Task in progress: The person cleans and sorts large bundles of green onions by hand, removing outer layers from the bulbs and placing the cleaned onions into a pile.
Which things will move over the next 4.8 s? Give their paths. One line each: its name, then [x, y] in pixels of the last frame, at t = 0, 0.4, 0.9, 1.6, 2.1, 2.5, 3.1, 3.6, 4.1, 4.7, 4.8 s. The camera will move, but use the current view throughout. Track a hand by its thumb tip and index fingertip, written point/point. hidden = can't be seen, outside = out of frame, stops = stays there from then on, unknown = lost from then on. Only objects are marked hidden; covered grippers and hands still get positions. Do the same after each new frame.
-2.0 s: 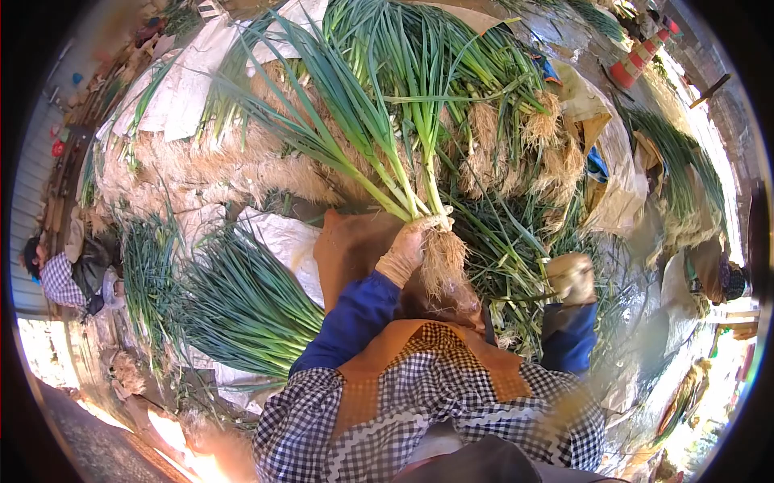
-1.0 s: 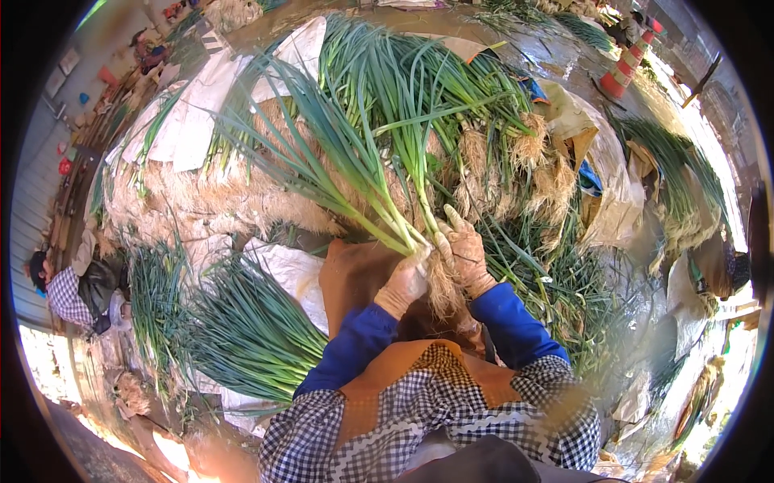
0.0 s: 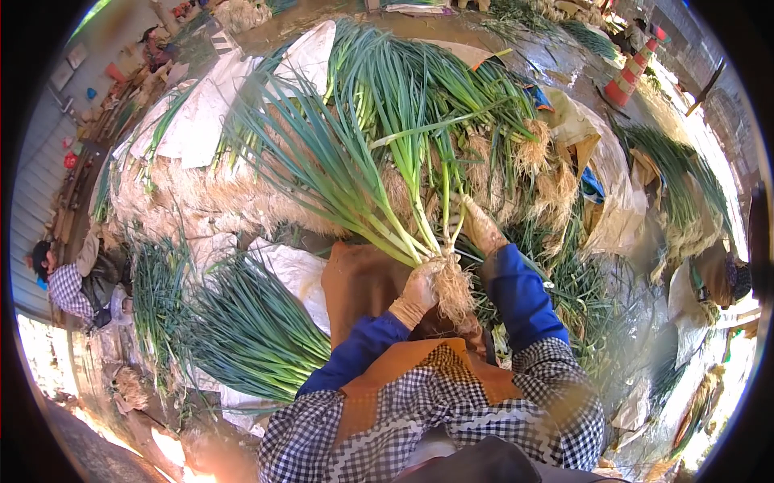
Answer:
large bunch of green onions: [377, 208] [368, 207] [376, 207] [378, 209] [380, 201] [383, 202] [361, 189] [385, 205] [400, 196] [396, 203] [395, 208]
left hand: [437, 264]/[450, 252] [420, 265]/[434, 256] [424, 262]/[436, 249] [438, 265]/[444, 257] [432, 259]/[443, 252] [431, 259]/[445, 250] [429, 248]/[437, 234] [436, 264]/[447, 248] [452, 270]/[459, 260] [446, 265]/[451, 253] [444, 265]/[448, 254]
right hand: [468, 193]/[445, 195] [450, 194]/[432, 188] [481, 274]/[478, 287] [454, 288]/[442, 278] [448, 237]/[442, 226] [486, 297]/[484, 296] [521, 134]/[526, 134] [503, 237]/[491, 239] [474, 220]/[475, 214] [458, 219]/[459, 210] [454, 234]/[457, 233]

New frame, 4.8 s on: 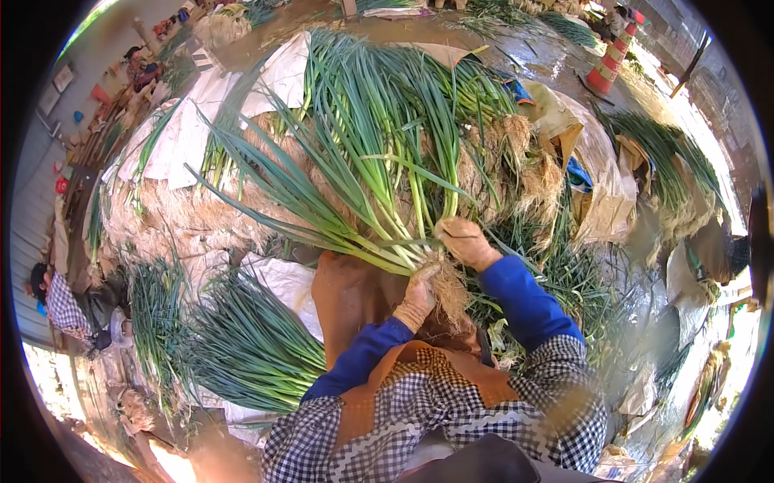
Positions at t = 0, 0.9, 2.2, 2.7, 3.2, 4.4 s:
left hand: [431, 268]/[434, 256] [433, 264]/[436, 250] [424, 270]/[433, 255] [429, 269]/[435, 252] [416, 266]/[427, 253] [411, 275]/[424, 263]
right hand: [438, 236]/[441, 234] [430, 218]/[429, 214] [442, 231]/[440, 226] [437, 202]/[438, 205] [465, 252]/[464, 251] [458, 238]/[452, 238]

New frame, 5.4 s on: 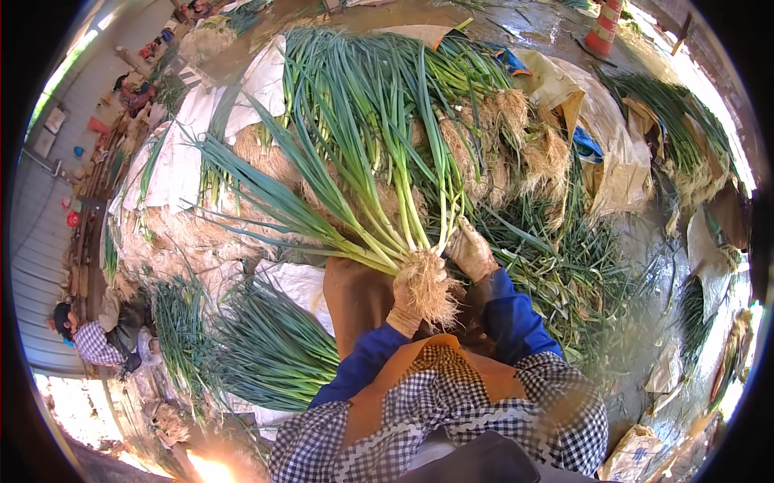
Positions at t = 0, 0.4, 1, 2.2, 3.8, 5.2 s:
large bunch of green onions: [375, 208] [374, 209] [376, 215] [369, 219] [342, 228] [313, 382]
left hand: [413, 265]/[432, 251] [416, 267]/[428, 254] [413, 274]/[426, 261] [412, 278]/[428, 259] [353, 289]/[378, 263] [368, 388]/[366, 380]
right hand: [463, 221]/[453, 217] [444, 222]/[420, 222] [478, 293]/[476, 303] [473, 236]/[464, 242] [514, 268]/[518, 261] [291, 256]/[284, 256]

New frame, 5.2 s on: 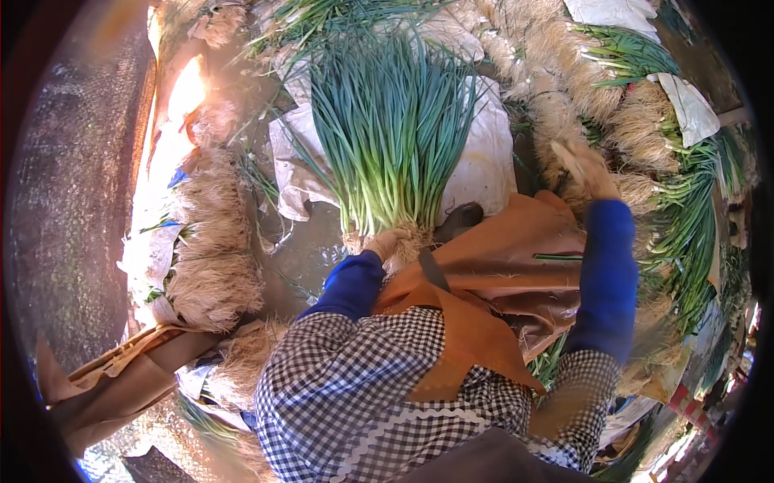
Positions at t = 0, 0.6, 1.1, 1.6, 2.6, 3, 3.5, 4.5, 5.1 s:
small bunch of green onions: hidden hidden hidden [649, 298] [634, 292] [627, 295] [613, 281] [676, 231] [609, 280]
left hand: [403, 241]/[413, 237] [396, 238]/[400, 227] [440, 176]/[437, 165] [608, 316]/[631, 288] [593, 297]/[598, 290] [586, 298]/[588, 292] [581, 292]/[582, 291] [643, 251]/[652, 249] [593, 315]/[595, 312]
right hand: [566, 156]/[560, 144] [600, 295]/[602, 299] [639, 284]/[639, 273] [643, 303]/[634, 296] [629, 296]/[621, 302] [604, 305]/[598, 314] [598, 311]/[586, 320] [580, 319]/[585, 320] [608, 304]/[602, 305]

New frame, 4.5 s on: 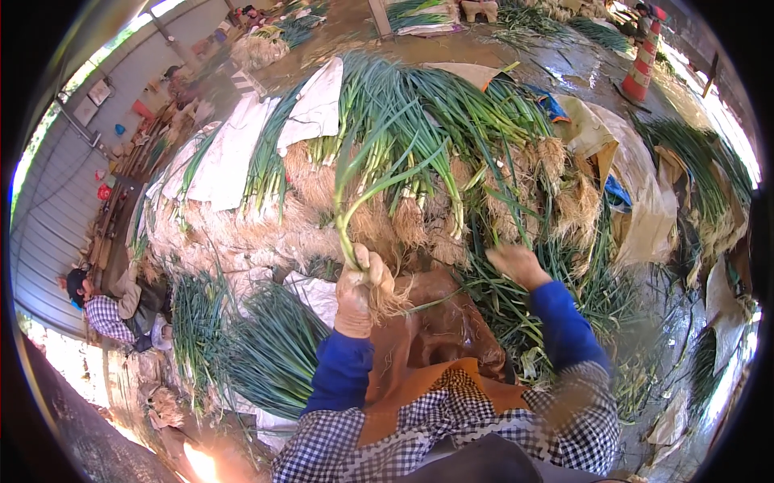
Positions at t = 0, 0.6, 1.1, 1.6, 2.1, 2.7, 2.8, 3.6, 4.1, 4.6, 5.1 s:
small bunch of green onions: [348, 217] [441, 255] [456, 252] [460, 246] [446, 252] [480, 252] [474, 255] [467, 256] [337, 221] [434, 265] [374, 246]
left hand: [359, 269]/[360, 255] [474, 278]/[475, 273] [463, 279]/[465, 271] [468, 273]/[471, 270] [491, 271]/[488, 264] [494, 285]/[500, 287] [488, 285]/[492, 287] [488, 299]/[492, 293] [371, 236]/[380, 241] [458, 280]/[466, 275] [391, 267]/[397, 265]
right hand: [497, 272]/[503, 263] [473, 252]/[473, 258] [482, 276]/[494, 259] [506, 329]/[502, 322] [479, 243]/[488, 240] [497, 254]/[500, 264] [494, 262]/[503, 273] [481, 264]/[474, 254] [453, 198]/[452, 193] [456, 254]/[451, 254] [495, 258]/[498, 254]

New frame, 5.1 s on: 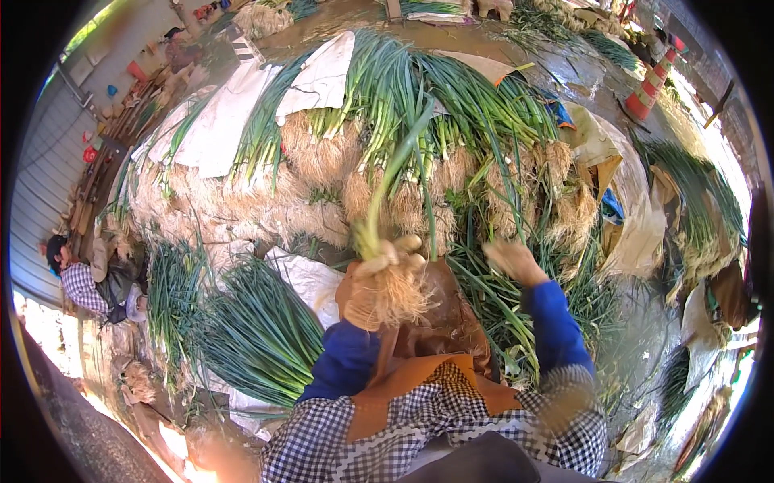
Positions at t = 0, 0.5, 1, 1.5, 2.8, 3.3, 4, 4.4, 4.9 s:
small bunch of green onions: [371, 229] [336, 226] [445, 251] [455, 253] [453, 251] [451, 240] [436, 231] [429, 238] [305, 192]
left hand: [389, 254]/[394, 252] [380, 244]/[382, 241] [476, 291]/[478, 286] [473, 295]/[475, 287] [464, 287]/[469, 280] [452, 277]/[463, 275] [431, 277]/[451, 267] [426, 269]/[437, 268] [288, 239]/[314, 187]
right hand: [486, 252]/[489, 248] [468, 213]/[463, 213] [463, 244]/[468, 235] [570, 299]/[565, 308] [472, 376]/[463, 370] [483, 223]/[468, 223] [455, 199]/[452, 203] [466, 314]/[465, 317] [473, 230]/[466, 224]

